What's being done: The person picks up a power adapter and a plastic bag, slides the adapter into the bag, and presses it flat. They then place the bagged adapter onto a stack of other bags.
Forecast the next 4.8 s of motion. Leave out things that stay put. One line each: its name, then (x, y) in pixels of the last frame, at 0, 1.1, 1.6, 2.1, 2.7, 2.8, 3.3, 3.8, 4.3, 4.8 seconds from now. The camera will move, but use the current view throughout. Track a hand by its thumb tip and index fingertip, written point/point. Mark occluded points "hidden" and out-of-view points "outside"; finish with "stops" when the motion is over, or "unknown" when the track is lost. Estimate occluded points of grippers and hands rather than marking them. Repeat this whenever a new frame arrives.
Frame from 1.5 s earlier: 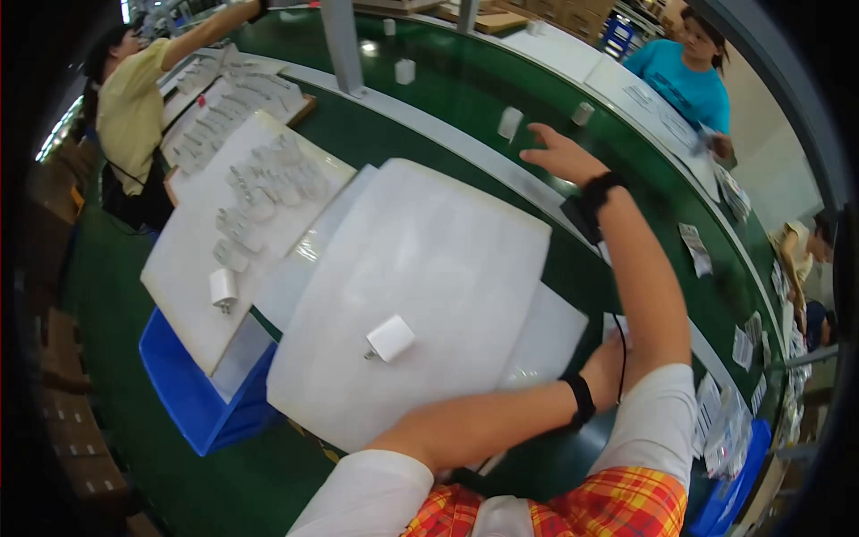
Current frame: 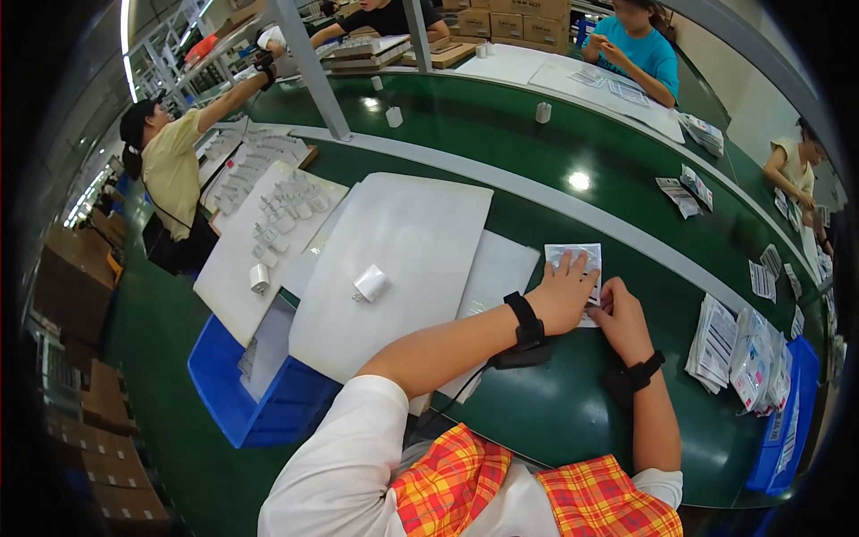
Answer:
printed plastic bag: (574, 275) (601, 273) (599, 287) (602, 289) (596, 281) (598, 275) (597, 274) (598, 288) (594, 277) (659, 182)
left hand: (578, 304)/(592, 271) (588, 254)/(592, 264) (573, 301)/(588, 298) (571, 305)/(589, 299) (569, 300)/(587, 291) (569, 297)/(587, 286) (568, 293)/(586, 285) (576, 302)/(585, 292) (575, 318)/(579, 275) (592, 326)/(593, 275)
right hand: (590, 315)/(604, 299) (615, 284)/(603, 291) (602, 324)/(597, 312) (580, 323)/(583, 316) (576, 323)/(576, 319) (580, 311)/(583, 307) (594, 318)/(591, 315) outside (629, 305)/(643, 261) (643, 195)/(657, 174)

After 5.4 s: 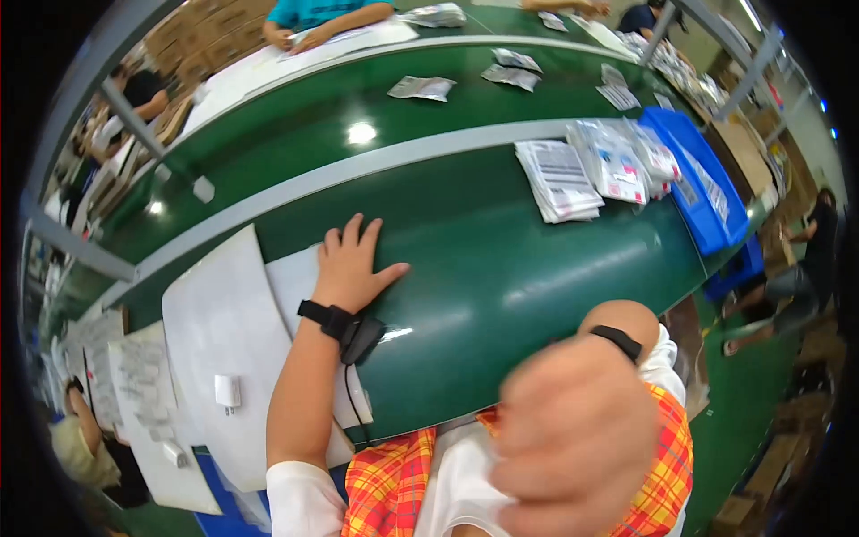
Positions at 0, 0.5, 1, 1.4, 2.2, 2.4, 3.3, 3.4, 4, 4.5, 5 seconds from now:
white power adapter: (228, 391) (228, 391) (228, 391) (228, 391) (228, 391) (228, 391) (228, 391) (228, 391) (228, 391) (231, 376) (483, 125)
small stack of printed plastic bags: hidden hidden (553, 173) (563, 169) (568, 177) (577, 175) (407, 219) (405, 235) (430, 217) (430, 213) (431, 208)
left hand: (396, 268)/(375, 221) (382, 273)/(359, 226) (549, 204)/(538, 168) (567, 199)/(560, 196) (554, 165)/(554, 157) (552, 152)/(552, 148) (401, 237)/(407, 223) (389, 232)/(395, 213) (452, 252)/(426, 192) (474, 199)/(464, 181) (444, 224)/(443, 205)
right hand: (494, 462)/(464, 494) (706, 412)/(702, 401) (710, 367)/(716, 369) (735, 364)/(716, 377) (804, 386)/(779, 407) (790, 378)/(774, 402) (436, 240)/(425, 233) (435, 244)/(421, 235) (497, 293)/(461, 280) (246, 355)/(218, 372) (477, 144)/(472, 113)

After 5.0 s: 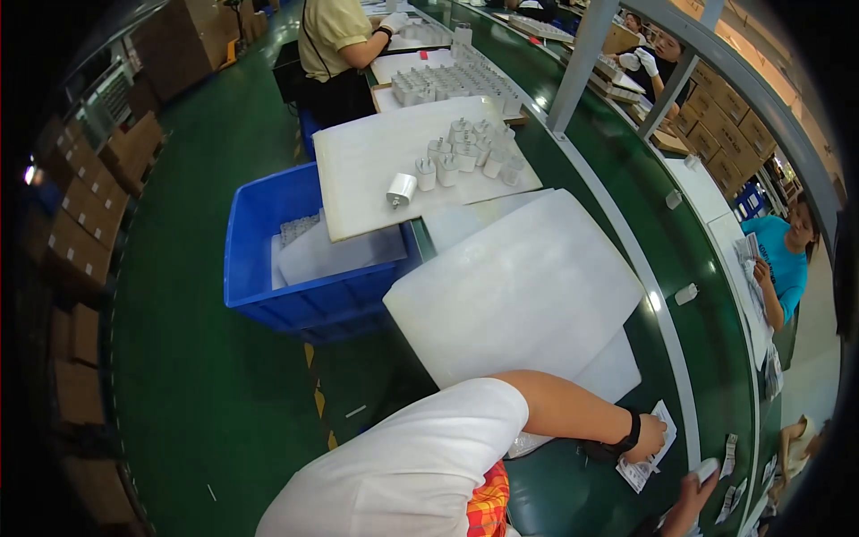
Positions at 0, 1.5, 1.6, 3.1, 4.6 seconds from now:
small stack of printed plastic bags: (648, 447) (647, 476) stops
printed plastic bag: hidden (675, 428) (678, 424) (649, 447) (642, 458)
left hand: (633, 457)/(645, 451) (662, 416)/(673, 410) (662, 418)/(671, 412) (627, 441)/(640, 446) (620, 455)/(643, 443)
right hand: (694, 470)/(713, 458) (680, 471)/(684, 461) (676, 471)/(682, 461) (621, 467)/(622, 462) (645, 494)/(679, 473)

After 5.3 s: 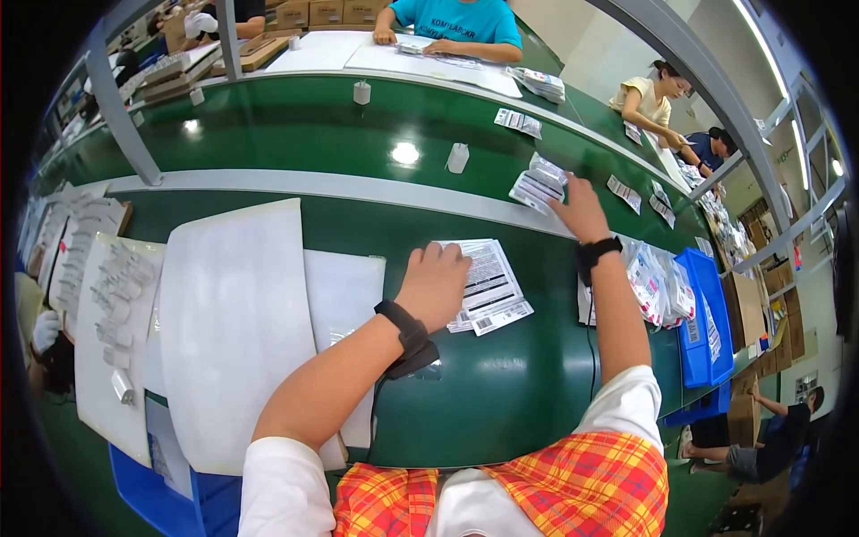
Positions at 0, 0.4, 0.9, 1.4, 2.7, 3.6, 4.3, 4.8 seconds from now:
small stack of printed plastic bags: (483, 285) (468, 282) (482, 285) (460, 274) (479, 299) stops
printed plastic bag: (540, 185) (622, 185) stops
white power adapter: (458, 158) (458, 158) (458, 158) (475, 157) hidden hidden hidden hidden
printed plastic bag: hidden hidden hidden hidden (466, 260) (497, 253) (493, 248) (480, 268)
left hand: (461, 287)/(466, 264) (455, 282)/(464, 252) (469, 305)/(473, 262) (462, 296)/(468, 271) (462, 279)/(462, 245) (483, 265)/(488, 227) (469, 249)/(474, 246) (461, 298)/(479, 285)
right hand: (536, 221)/(535, 196) (483, 303)/(472, 292) (522, 345)/(502, 323) (480, 151)/(495, 147) (479, 295)/(483, 278) (544, 276)/(542, 254) (515, 267)/(505, 263) (484, 312)/(483, 304)

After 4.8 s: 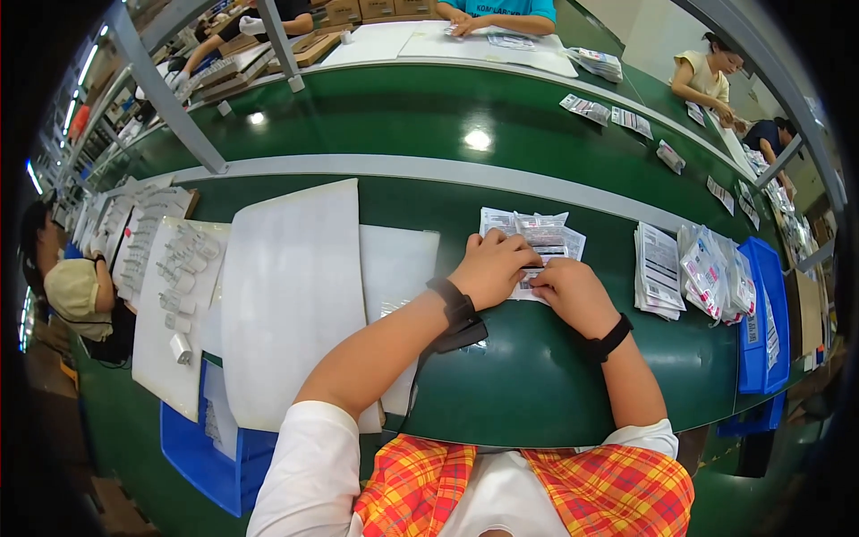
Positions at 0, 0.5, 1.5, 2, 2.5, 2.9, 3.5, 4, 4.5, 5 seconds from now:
small stack of printed plastic bags: (523, 250) (523, 250) (523, 250) (545, 260) (519, 255) (508, 254) (498, 254) (518, 253) (524, 257) (540, 293)
printed plastic bag: (541, 248) (544, 248) (541, 253) (571, 189) (618, 170) stops
left hand: (517, 277)/(535, 264) (515, 272)/(534, 261) (513, 283)/(519, 253) (528, 281)/(528, 248) (502, 244)/(512, 223) (477, 216)/(491, 199) (473, 233)/(489, 218) (493, 274)/(498, 226) (519, 262)/(525, 241) (537, 246)/(542, 231)
right hand: (538, 291)/(537, 282) (538, 290)/(537, 289) (593, 281)/(595, 236) (591, 211)/(587, 185) (543, 273)/(540, 262) (515, 261)/(506, 249) (488, 272)/(488, 258) (536, 344)/(519, 301) (512, 271)/(502, 259) (412, 222)/(410, 197)

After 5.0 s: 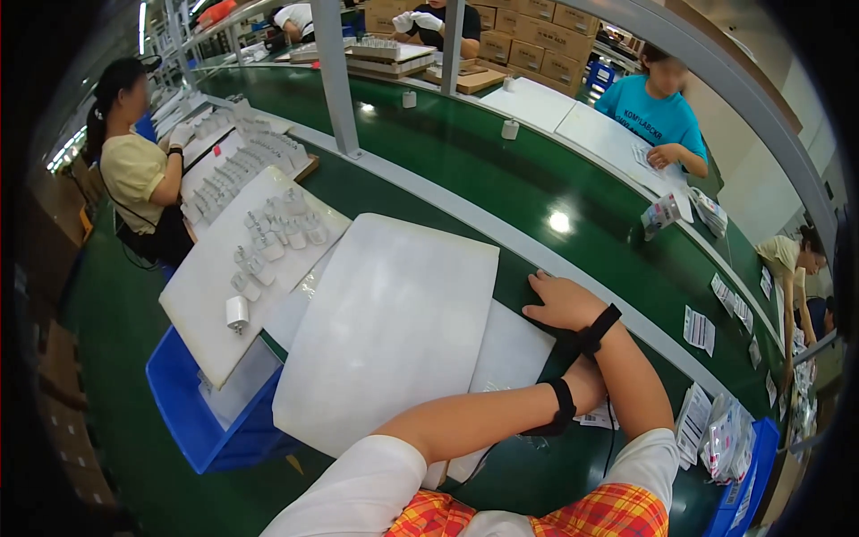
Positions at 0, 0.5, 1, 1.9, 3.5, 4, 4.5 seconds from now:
small stack of printed plastic bags: (599, 411) (596, 414) (590, 408) (602, 411) (619, 375) (619, 376) (613, 378)
left hand: (614, 372)/(622, 361) (610, 376)/(620, 362) (605, 380)/(615, 370) (607, 378)/(615, 371) (603, 405)/(619, 382) (602, 403)/(618, 381) unknown
right hand: (527, 308)/(530, 282) (530, 310)/(535, 283) (531, 306)/(535, 278) (530, 298)/(539, 286) (503, 308)/(530, 279) unknown

